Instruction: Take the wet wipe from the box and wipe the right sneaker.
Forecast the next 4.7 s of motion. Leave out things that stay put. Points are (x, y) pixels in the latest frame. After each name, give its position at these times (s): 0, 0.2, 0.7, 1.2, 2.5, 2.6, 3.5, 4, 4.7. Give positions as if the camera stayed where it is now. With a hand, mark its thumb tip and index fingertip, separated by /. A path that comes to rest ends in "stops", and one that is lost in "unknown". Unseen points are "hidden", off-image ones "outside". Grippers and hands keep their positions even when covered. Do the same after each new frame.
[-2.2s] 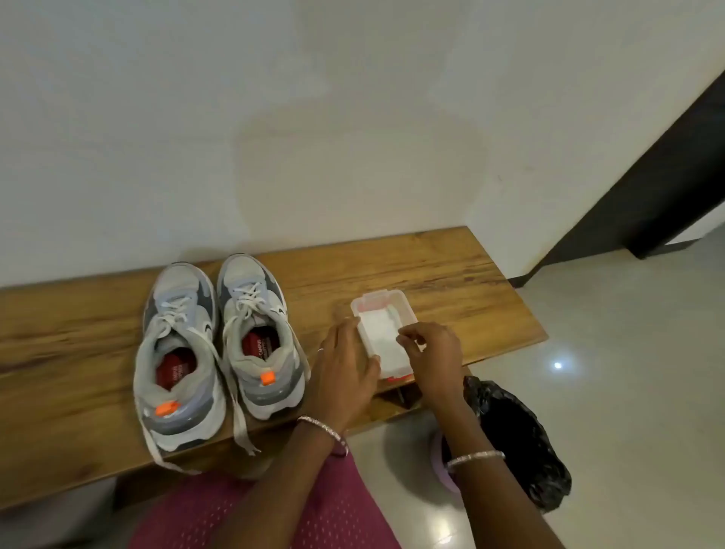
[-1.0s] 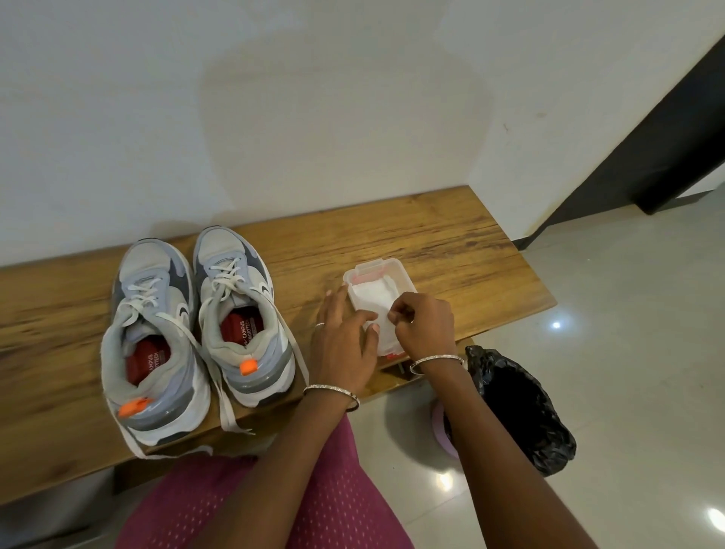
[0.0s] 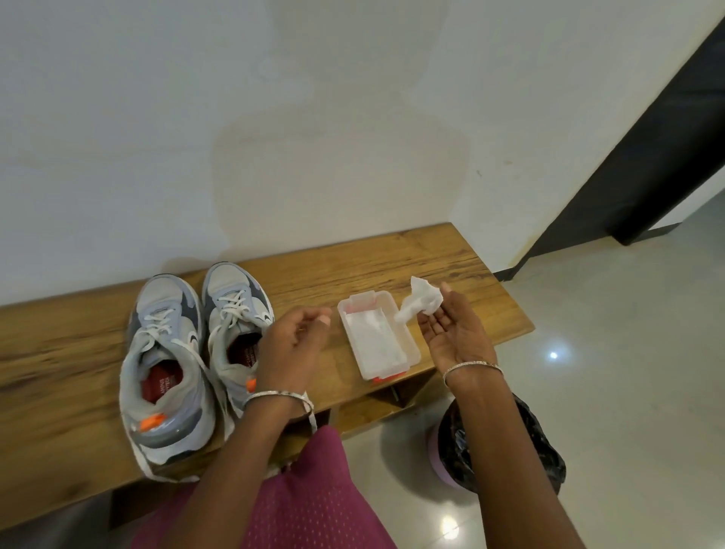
white wet wipe: (420, 299) (399, 312) (330, 343) (327, 336) outside hidden hidden hidden outside
grey sneaker with orange heel tab: (238, 326) (238, 326) (238, 326) (241, 340) outside outside hidden hidden outside
left hand: (324, 316)/(331, 311) (273, 324)/(283, 320) (236, 332)/(249, 333) (252, 299)/(262, 311) outside/(166, 449) outside/(135, 514) unknown
right hand: (435, 291)/(431, 293) (408, 309)/(405, 304) (346, 364)/(345, 331) (336, 332)/(340, 316) outside/(365, 420) unknown

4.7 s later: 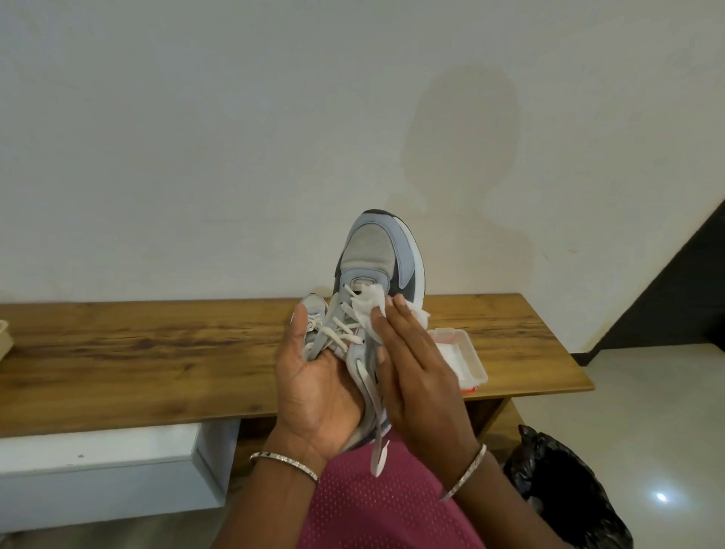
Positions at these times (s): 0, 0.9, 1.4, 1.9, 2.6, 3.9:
white wet wipe: (375, 303) (371, 290) (373, 297) (367, 300) (382, 293) (351, 343)
grey sneaker with orange heel tab: (368, 308) (375, 262) (375, 269) (371, 262) (376, 279) (359, 279)
left hand: (308, 308)/(378, 303) (317, 257)/(384, 258) (311, 262)/(385, 258) (303, 258)/(380, 253) (309, 271)/(381, 269) (292, 275)/(360, 271)
right hand: (379, 356)/(377, 317) (395, 303)/(384, 281) (405, 299)/(393, 292) (398, 311)/(383, 301) (409, 289)/(397, 288) (374, 354)/(369, 344)

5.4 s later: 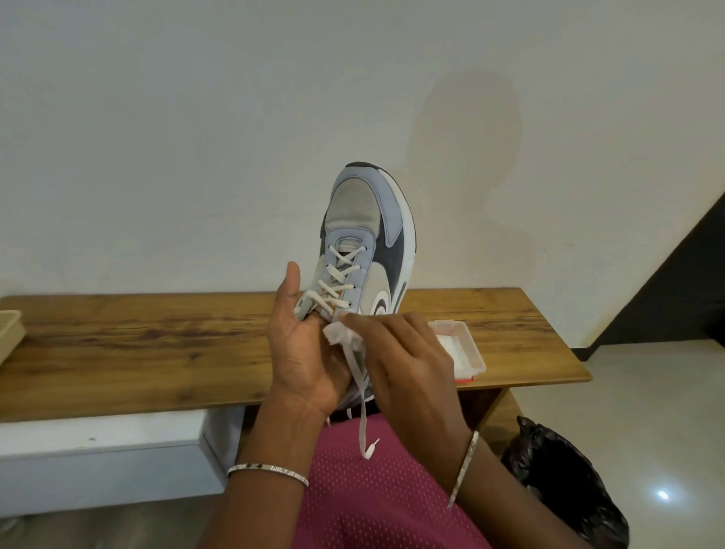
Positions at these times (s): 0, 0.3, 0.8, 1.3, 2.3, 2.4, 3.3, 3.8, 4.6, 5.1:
white wet wipe: (342, 335) (364, 305) (376, 285) (375, 274) (380, 279) (387, 270) (393, 310) (389, 325) (421, 262) (412, 286)
grey sneaker with orange heel tab: (362, 269) (365, 276) (363, 280) (359, 280) (366, 281) (368, 281) (363, 293) (358, 295) (371, 296) (371, 296)
left hand: (299, 267)/(364, 269) (303, 266)/(366, 270) (305, 265)/(368, 265) (299, 266)/(360, 261) (307, 261)/(370, 260) (309, 262)/(370, 262) (294, 275)/(362, 269) (289, 281)/(354, 273) (309, 278)/(365, 280) (310, 280)/(365, 282)
right hand: (363, 341)/(356, 319) (384, 305)/(377, 292) (391, 291)/(385, 283) (389, 276)/(390, 268) (397, 282)/(392, 270) (403, 274)/(398, 260) (402, 318)/(400, 310) (400, 327)/(402, 316) (430, 256)/(431, 245) (424, 288)/(425, 278)

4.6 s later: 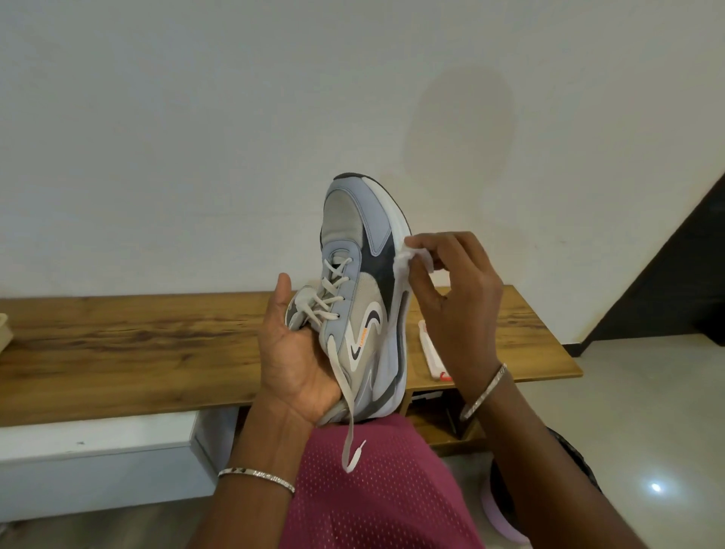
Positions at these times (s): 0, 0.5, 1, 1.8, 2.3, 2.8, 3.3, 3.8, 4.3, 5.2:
white wet wipe: (408, 260) (400, 285) (365, 308) (354, 310) (356, 314) (389, 279) (425, 264) (430, 265) (417, 299) (385, 309)
grey sneaker with orange heel tab: (359, 294) (358, 295) (356, 290) (354, 292) (355, 292) (360, 300) (365, 306) (369, 313) stops
left hand: (296, 277)/(354, 279) (296, 279)/(353, 281) (305, 276)/(359, 277) (297, 271)/(359, 273) (297, 270)/(361, 274) (311, 277)/(365, 277) (306, 283)/(366, 285) (313, 290)/(366, 294) (318, 291)/(365, 293) (341, 304)/(376, 304)
right hand: (417, 254)/(418, 243) (411, 286)/(412, 276) (382, 308)/(381, 296) (360, 325)/(360, 313) (365, 325)/(364, 314) (397, 289)/(398, 281) (438, 267)/(437, 262) (439, 270)/(438, 261) (426, 302)/(426, 290) (404, 320)/(400, 300)

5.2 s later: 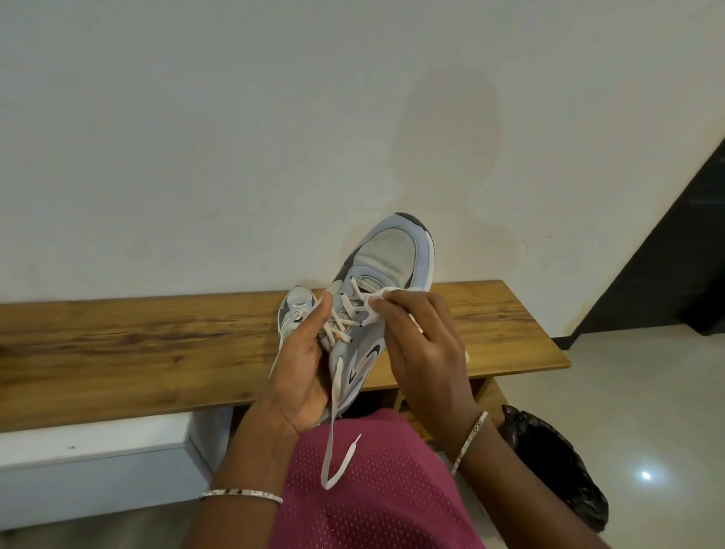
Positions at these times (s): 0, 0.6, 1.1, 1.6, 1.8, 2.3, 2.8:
white wet wipe: (375, 302) (397, 299) (389, 311) (406, 304) (403, 280) (414, 309) (408, 300)
grey sneaker with orange heel tab: (362, 308) (358, 310) (352, 307) (354, 323) (363, 330) (360, 338) (352, 327)
left hand: (331, 299)/(366, 298) (336, 307)/(355, 301) (337, 322)/(353, 306) (347, 318)/(357, 313) (350, 326)/(365, 322) (351, 330)/(363, 324) (346, 326)/(355, 317)
right hand: (393, 313)/(389, 294) (413, 305)/(416, 288) (402, 317)/(402, 301) (417, 315)/(420, 299) (417, 282)/(417, 267) (422, 321)/(425, 303) (417, 312)/(416, 299)

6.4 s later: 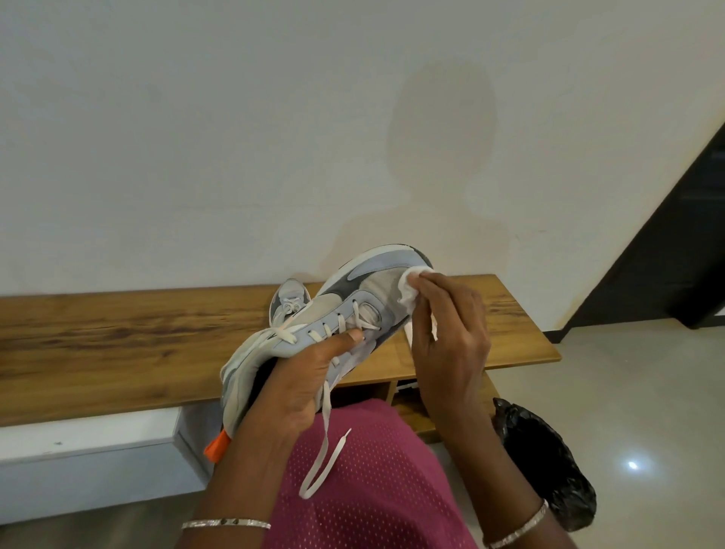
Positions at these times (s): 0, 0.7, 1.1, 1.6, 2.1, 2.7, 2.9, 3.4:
white wet wipe: (410, 284) (434, 291) (389, 284) (404, 284) (399, 282) (369, 298) (353, 307) (350, 313)
grey sneaker with orange heel tab: (323, 331) (335, 331) (319, 336) (306, 335) stops
left hand: (361, 333)/(351, 311) (358, 347)/(363, 321) (374, 350)/(362, 343) (404, 360)/(367, 313) (345, 354)/(362, 315) (354, 333)/(367, 315) (362, 333)/(366, 316) (348, 326)/(357, 308)
right hand: (419, 303)/(423, 288) (445, 304)/(443, 286) (402, 285)/(390, 270) (409, 299)/(402, 277) (407, 301)/(404, 281) (380, 320)/(375, 300) (359, 334)/(358, 315) (357, 329)/(355, 312)

